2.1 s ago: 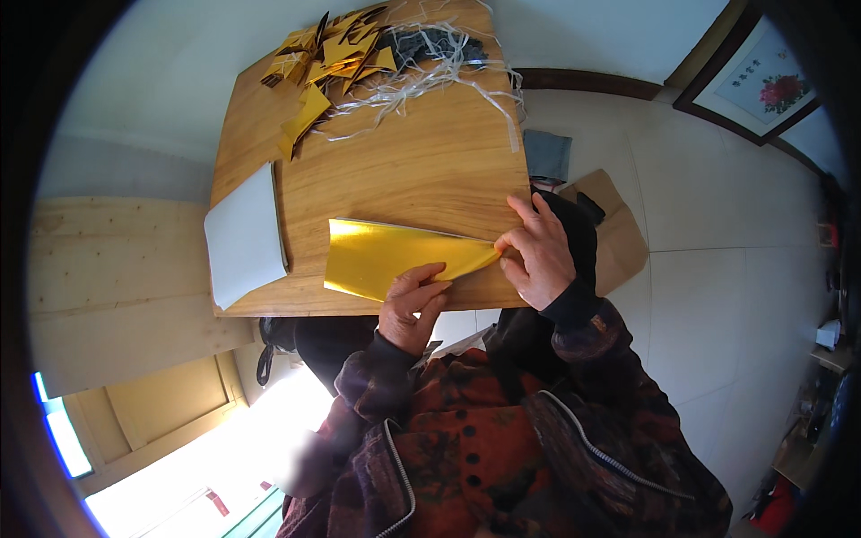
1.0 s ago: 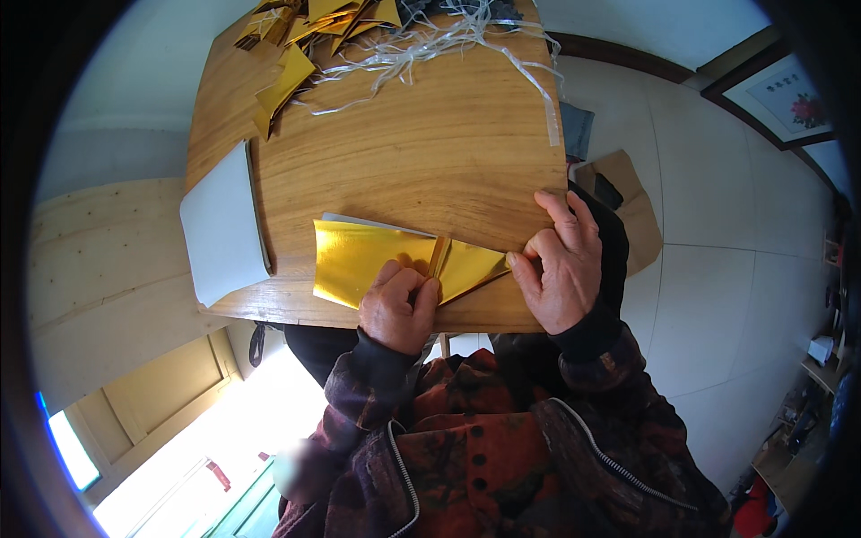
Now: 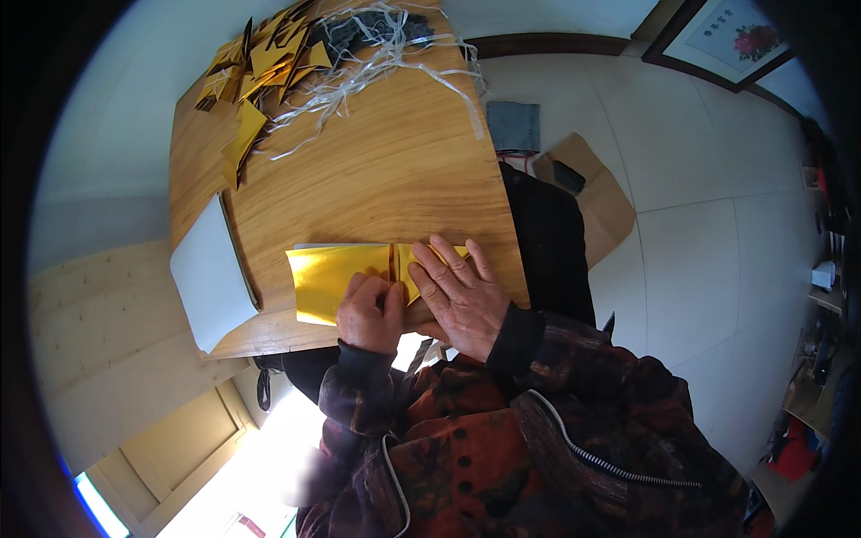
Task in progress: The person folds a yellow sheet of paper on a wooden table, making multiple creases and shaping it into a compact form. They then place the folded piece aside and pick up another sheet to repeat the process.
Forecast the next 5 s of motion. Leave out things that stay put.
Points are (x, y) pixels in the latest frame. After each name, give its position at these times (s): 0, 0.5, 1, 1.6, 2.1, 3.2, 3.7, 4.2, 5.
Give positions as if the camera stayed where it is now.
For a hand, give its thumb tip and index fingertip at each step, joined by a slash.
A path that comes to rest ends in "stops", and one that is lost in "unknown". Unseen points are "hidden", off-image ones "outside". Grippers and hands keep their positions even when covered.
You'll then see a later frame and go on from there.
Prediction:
gold foil paper sheet: (374, 265) (373, 265) (373, 265) (368, 259) (372, 250) (376, 263) (378, 263) (375, 260) (355, 258)
left hand: (397, 287)/(387, 297) (395, 288)/(385, 298) (396, 288)/(388, 299) (397, 282)/(391, 290) (395, 275)/(390, 271) (418, 319)/(419, 290) (417, 318)/(418, 292) (417, 316)/(416, 286) (423, 274)/(417, 259)
right hand: (425, 317)/(414, 268) (416, 326)/(412, 268) (417, 327)/(415, 268) (426, 322)/(414, 267) (427, 312)/(415, 259) (465, 321)/(456, 247) (483, 315)/(477, 244) (436, 336)/(425, 271) (473, 340)/(472, 322)

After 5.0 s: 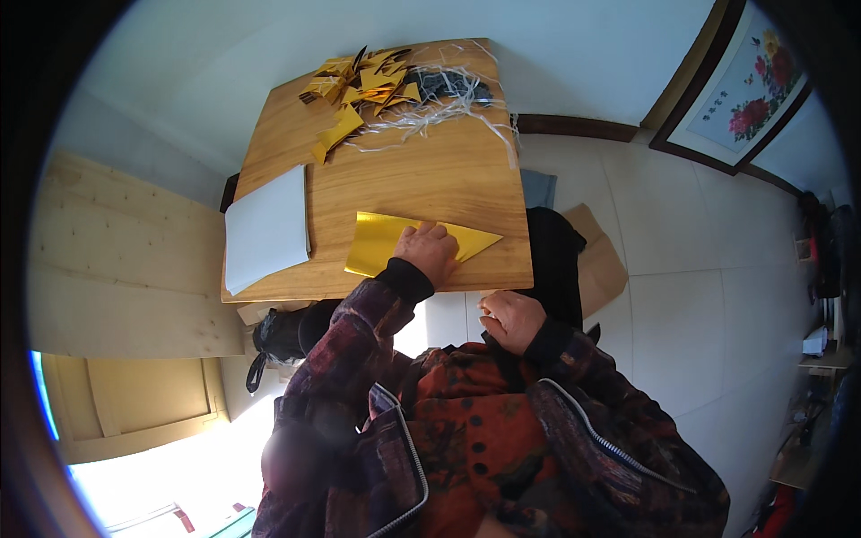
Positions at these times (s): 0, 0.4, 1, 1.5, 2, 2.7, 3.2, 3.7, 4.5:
gold foil paper sheet: (404, 239) (449, 250) (411, 270) (411, 229) (414, 235) (436, 235) (440, 236) (439, 236) (443, 253)
left hand: (452, 264)/(450, 252) (454, 258)/(448, 228) (396, 233)/(380, 221) (398, 238)/(392, 218) (398, 242)/(386, 217) (419, 243)/(423, 220) (431, 281)/(426, 219) (432, 280)/(426, 219) (437, 306)/(436, 244)
right hand: (484, 320)/(485, 306) (469, 338)/(464, 321) (438, 279)/(438, 278) (426, 251)/(421, 215) (418, 259)/(422, 208) (464, 274)/(459, 241) (471, 306)/(463, 249) (468, 302)/(459, 247) (479, 297)/(468, 257)

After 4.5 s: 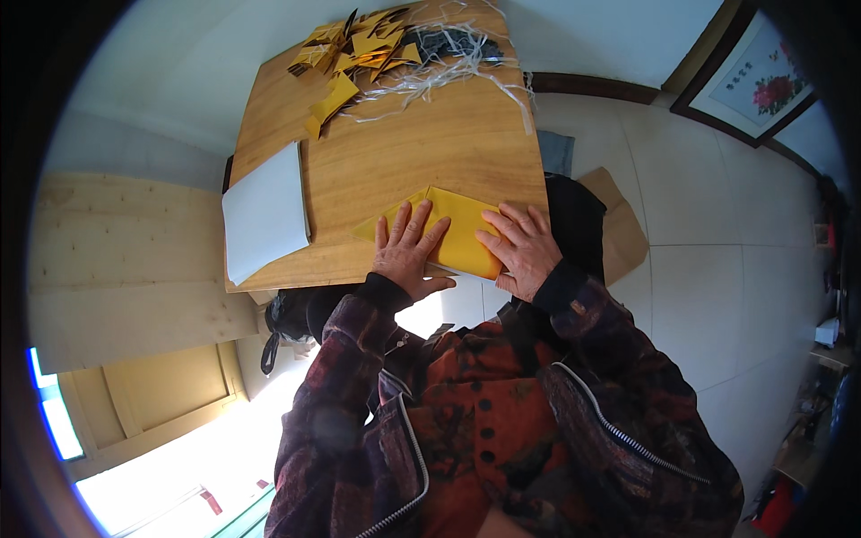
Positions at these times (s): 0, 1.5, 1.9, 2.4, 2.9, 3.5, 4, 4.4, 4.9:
gold foil paper sheet: (455, 229) (440, 222) (438, 223) (438, 223) (437, 223) (437, 223) (439, 216) (436, 214) (444, 214)
left hand: (449, 285)/(446, 219) (440, 250)/(433, 254) (439, 253)/(434, 254) (436, 255)/(431, 256) (437, 253)/(431, 254) (437, 251)/(430, 254) (432, 242)/(430, 236) (444, 275)/(447, 240) (429, 273)/(448, 240)
right hand: (494, 276)/(482, 234) (510, 227)/(521, 221) (461, 289)/(462, 233) (458, 298)/(462, 237) (459, 298)/(464, 232) (460, 297)/(467, 230) (460, 290)/(448, 239) (467, 283)/(450, 233) (512, 276)/(502, 220)

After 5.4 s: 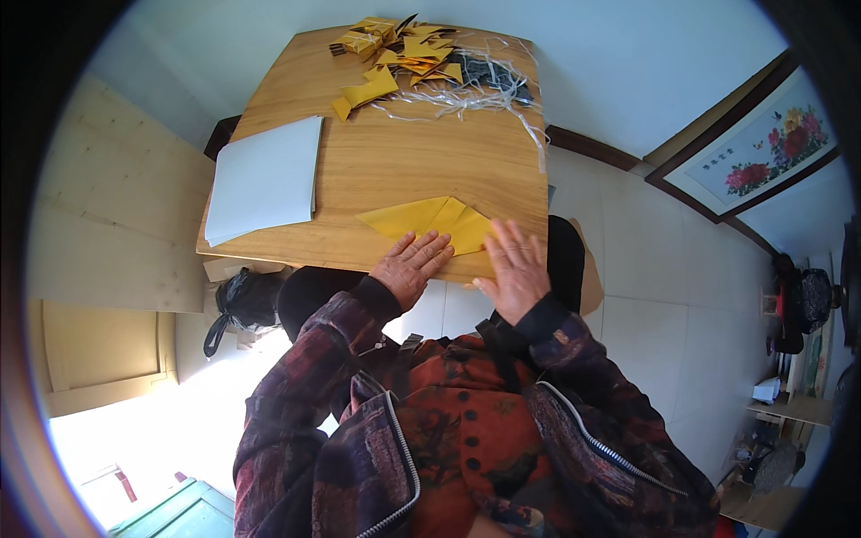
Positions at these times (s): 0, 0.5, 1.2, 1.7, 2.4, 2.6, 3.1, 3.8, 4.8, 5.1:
left hand: (422, 281)/(450, 248) (417, 256)/(431, 233) (410, 234)/(418, 214) (408, 214)/(409, 194) (424, 232)/(426, 226) (421, 265)/(423, 255) (417, 256)/(425, 243) (419, 226)/(422, 214) stops
right hand: (479, 281)/(494, 233) (443, 252)/(452, 213) (430, 259)/(453, 205) (454, 241)/(460, 199) (477, 221)/(478, 211) (475, 252)/(465, 230) (467, 272)/(463, 229) (468, 276)/(465, 228) (464, 280)/(463, 227) (461, 279)/(462, 224)

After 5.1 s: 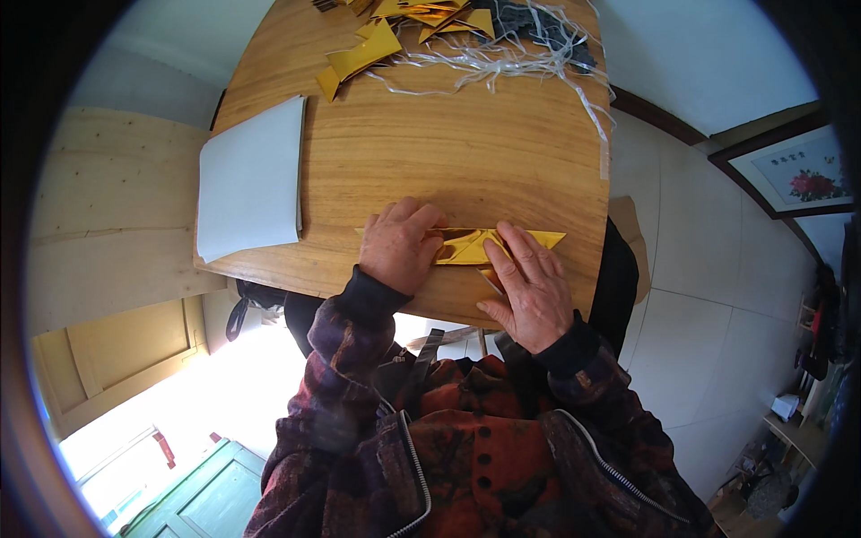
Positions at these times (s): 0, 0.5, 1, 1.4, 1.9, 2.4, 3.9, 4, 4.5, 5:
gold foil paper sheet: (465, 247) (463, 245) (467, 237) (468, 230) (464, 233) (472, 247) (467, 260) (467, 261) (469, 262) (467, 252)
left hand: (434, 241)/(437, 224) (436, 237)/(439, 221) (445, 244)/(448, 231) (436, 245)/(437, 233) (465, 280)/(445, 224) (484, 305)/(458, 240) (440, 286)/(441, 247) (440, 286)/(441, 249) (440, 284)/(447, 249) (461, 286)/(448, 243)
right hand: (485, 305)/(489, 243) (483, 298)/(484, 245) (481, 285)/(485, 238) (480, 279)/(485, 232) (480, 280)/(484, 232) (507, 254)/(520, 249) (505, 264)/(517, 259) (504, 264)/(516, 259) (506, 262)/(518, 260) (504, 249)/(517, 248)

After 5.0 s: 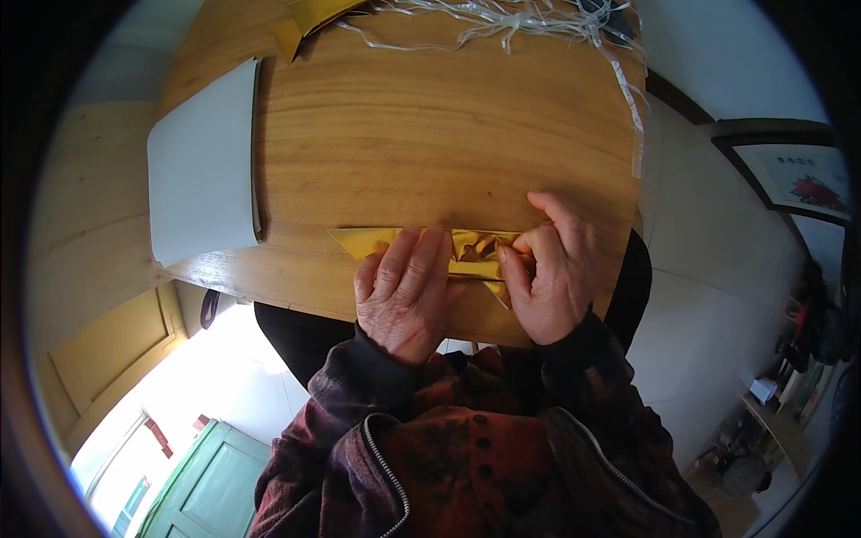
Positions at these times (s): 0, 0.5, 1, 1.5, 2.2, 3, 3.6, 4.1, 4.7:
gold foil paper sheet: (465, 252) (478, 238) (480, 230) (466, 228) (418, 226) (457, 228) (465, 246) (470, 257) (471, 250)
left hand: (457, 291)/(443, 241) (493, 316)/(469, 227) (490, 304)/(468, 219) (488, 296)/(464, 216) (401, 271)/(356, 209) (451, 261)/(444, 211) (445, 267)/(449, 222) (449, 275)/(458, 229) (458, 290)/(460, 233)
right hand: (510, 248)/(527, 251) (522, 241)/(531, 226) (478, 318)/(504, 249) (472, 295)/(490, 228) (468, 281)/(481, 213) (480, 307)/(490, 259) (506, 301)/(487, 279) (506, 313)/(490, 294) (503, 317)/(491, 303)

